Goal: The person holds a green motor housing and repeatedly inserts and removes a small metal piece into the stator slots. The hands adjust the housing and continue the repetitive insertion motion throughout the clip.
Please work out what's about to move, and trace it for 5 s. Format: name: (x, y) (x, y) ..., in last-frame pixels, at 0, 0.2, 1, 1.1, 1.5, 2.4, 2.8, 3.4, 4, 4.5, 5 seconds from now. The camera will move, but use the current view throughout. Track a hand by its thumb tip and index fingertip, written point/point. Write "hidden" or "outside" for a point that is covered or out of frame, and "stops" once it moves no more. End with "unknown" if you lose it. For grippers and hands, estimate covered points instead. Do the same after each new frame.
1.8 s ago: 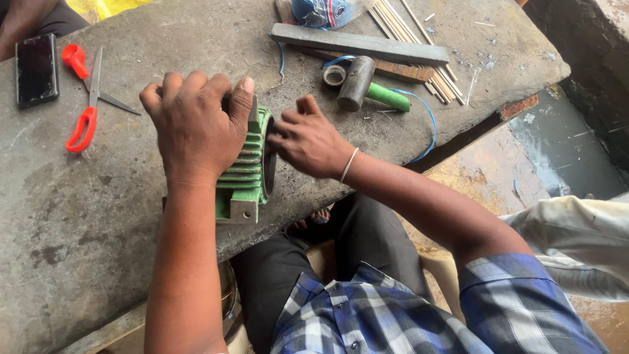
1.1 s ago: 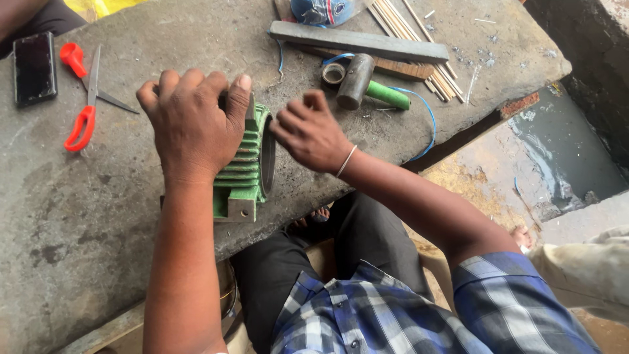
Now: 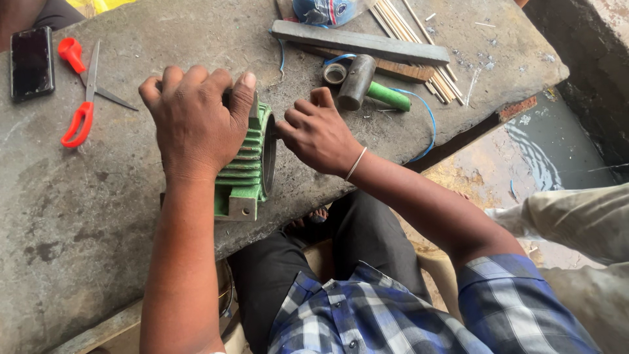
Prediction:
green motor housing: (227, 153) (227, 153) (226, 155) (226, 156) (225, 158) (224, 158) (224, 161) (223, 161) (224, 162) (220, 165) (218, 165)
small flat metal blade: (276, 137) (276, 142) (277, 162) (280, 145) (278, 159) hidden hidden hidden hidden (259, 173) (260, 167)
left hand: (253, 76)/(227, 94) (254, 76)/(226, 97) (249, 79)/(223, 95) (249, 79)/(223, 98) (244, 86)/(219, 106) (241, 86)/(217, 106) (241, 91)/(216, 114) (236, 91)/(214, 112) (232, 95)/(213, 112) (227, 104)/(208, 120) (224, 109)/(206, 120)
right hand: (281, 139)/(283, 129) (281, 143)/(283, 135) (279, 150)/(286, 143) (279, 150)/(288, 142) (280, 153)/(288, 149) (268, 153)/(271, 144) (273, 157)/(271, 146) (274, 144)/(275, 135) (268, 167)/(270, 154) (262, 172)/(263, 162) (267, 169)/(268, 157)

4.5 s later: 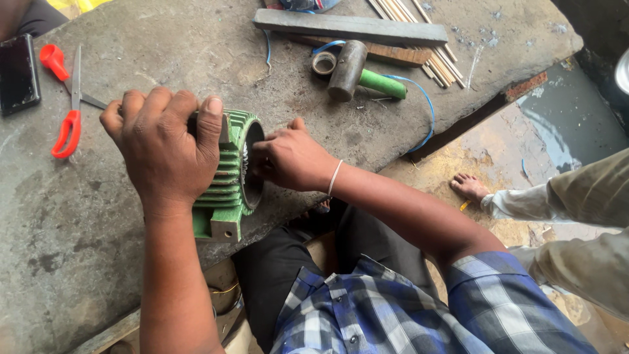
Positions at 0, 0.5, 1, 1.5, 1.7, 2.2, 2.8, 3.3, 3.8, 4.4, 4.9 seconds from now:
small flat metal blade: (255, 171) (256, 165) (267, 181) (265, 181) (268, 188) (265, 188) (287, 156) hidden hidden (271, 181) (271, 177)
left hand: (212, 105)/(196, 122) (209, 110)/(194, 122) (212, 117)/(196, 131) (212, 122)/(199, 133) (212, 123)/(197, 133) (202, 140)/(194, 141) (207, 132)/(198, 140) (206, 105)/(198, 121) (212, 104)/(202, 125) stops
right hand: (259, 170)/(259, 160) (263, 167)/(263, 154) (280, 178)/(270, 171) (281, 182)/(268, 172) (281, 188)/(268, 180) (277, 194)/(264, 186) (293, 156)/(288, 152) (275, 159)/(277, 153) (274, 160)/(272, 148) (278, 168)/(282, 163) (278, 171)/(282, 163)

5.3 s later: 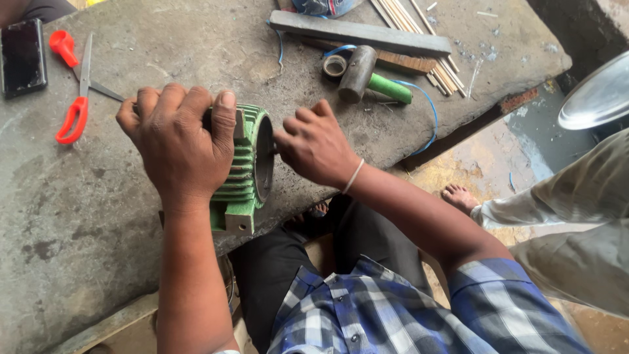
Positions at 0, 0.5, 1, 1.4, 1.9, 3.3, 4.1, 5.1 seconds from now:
green motor housing: (223, 160) (224, 156) (218, 151) (212, 151) (209, 152) (223, 135) (223, 135) (260, 113)
small flat metal blade: (274, 151) (294, 130) (344, 134) (399, 137) (393, 153) (401, 156) (398, 155) (396, 144)
left hand: (227, 96)/(211, 117) (231, 83)/(214, 104) (221, 79)/(207, 96) (206, 83)/(191, 87) (189, 86)/(178, 96) (40, 182)/(89, 115) (61, 169)/(108, 128) (280, 52)/(247, 9)
right hand: (278, 149)/(281, 143) (308, 135)/(306, 128) (354, 141)/(352, 128) (401, 146)/(402, 138) (395, 158)/(398, 148) (399, 145)/(398, 145) (393, 148)/(394, 149) (383, 129)/(386, 135)

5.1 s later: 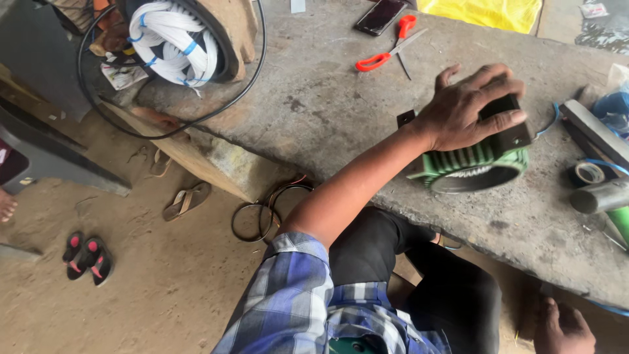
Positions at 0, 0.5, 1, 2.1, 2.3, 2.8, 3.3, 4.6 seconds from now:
green motor housing: (470, 148) (433, 152) (405, 150) (394, 162) (399, 163) (400, 163) (398, 160) (402, 163)
small flat metal blade: (545, 293) (519, 313) (483, 263) hidden hidden hidden (416, 202) hidden
left hand: (553, 116)/(552, 74) (489, 105)/(488, 88) (402, 124)/(399, 134) (439, 118)/(425, 105) (442, 122)/(429, 109) (444, 121)/(432, 110) (438, 121)/(428, 108) (445, 123)/(429, 111)
right hand: (547, 267)/(543, 276) (523, 298)/(546, 300) (485, 267)/(489, 265) (442, 207)/(443, 187) (427, 211)/(428, 198) (432, 211)/(432, 199) (420, 213)/(424, 197) (444, 208)/(439, 193)

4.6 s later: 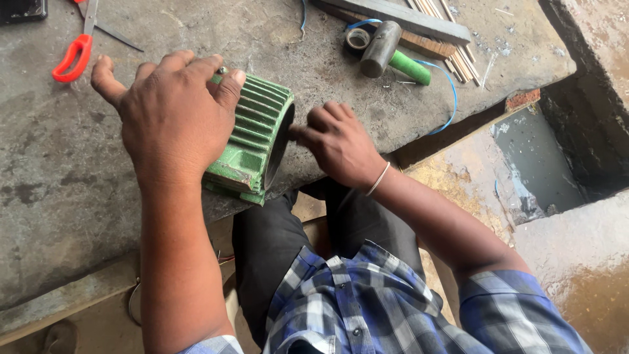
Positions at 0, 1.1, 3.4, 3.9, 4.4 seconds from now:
green motor housing: (237, 134) (232, 130) hidden (223, 134) (234, 134)
left hand: (236, 74)/(212, 69) (221, 68)/(199, 68) unknown
right hand: (301, 142)/(288, 133) (310, 147)/(310, 136) (226, 132)/(217, 107) (286, 144)/(280, 132) (290, 148)/(292, 140)

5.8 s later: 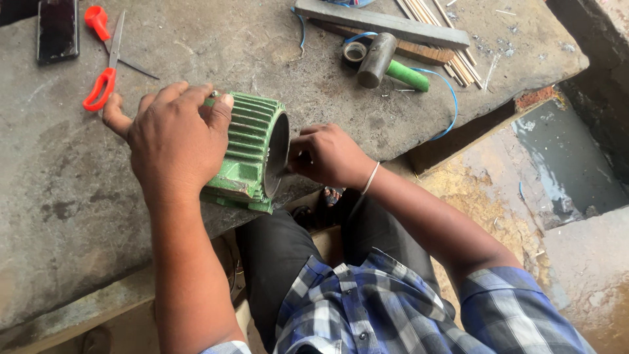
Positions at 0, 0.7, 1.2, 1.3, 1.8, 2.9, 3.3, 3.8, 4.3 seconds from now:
green motor housing: (234, 148) (227, 151) (219, 154) (218, 154) (215, 156) (225, 153) stops
small flat metal blade: (283, 172) (272, 167) (253, 184) (256, 180) (267, 160) (267, 177) stops
left hand: (225, 98)/(205, 93) (216, 102)/(196, 98) (201, 106)/(185, 107) (200, 105)/(184, 108) (194, 109)/(180, 111) (209, 104)/(191, 103) (205, 104)/(188, 105) (203, 106)/(186, 109) (202, 105)/(188, 104)
right hand: (292, 168)/(296, 161) (279, 167)/(281, 160) (266, 176)/(268, 169) (264, 178)/(265, 170) (272, 173)/(270, 161) (279, 185)/(269, 173) stops

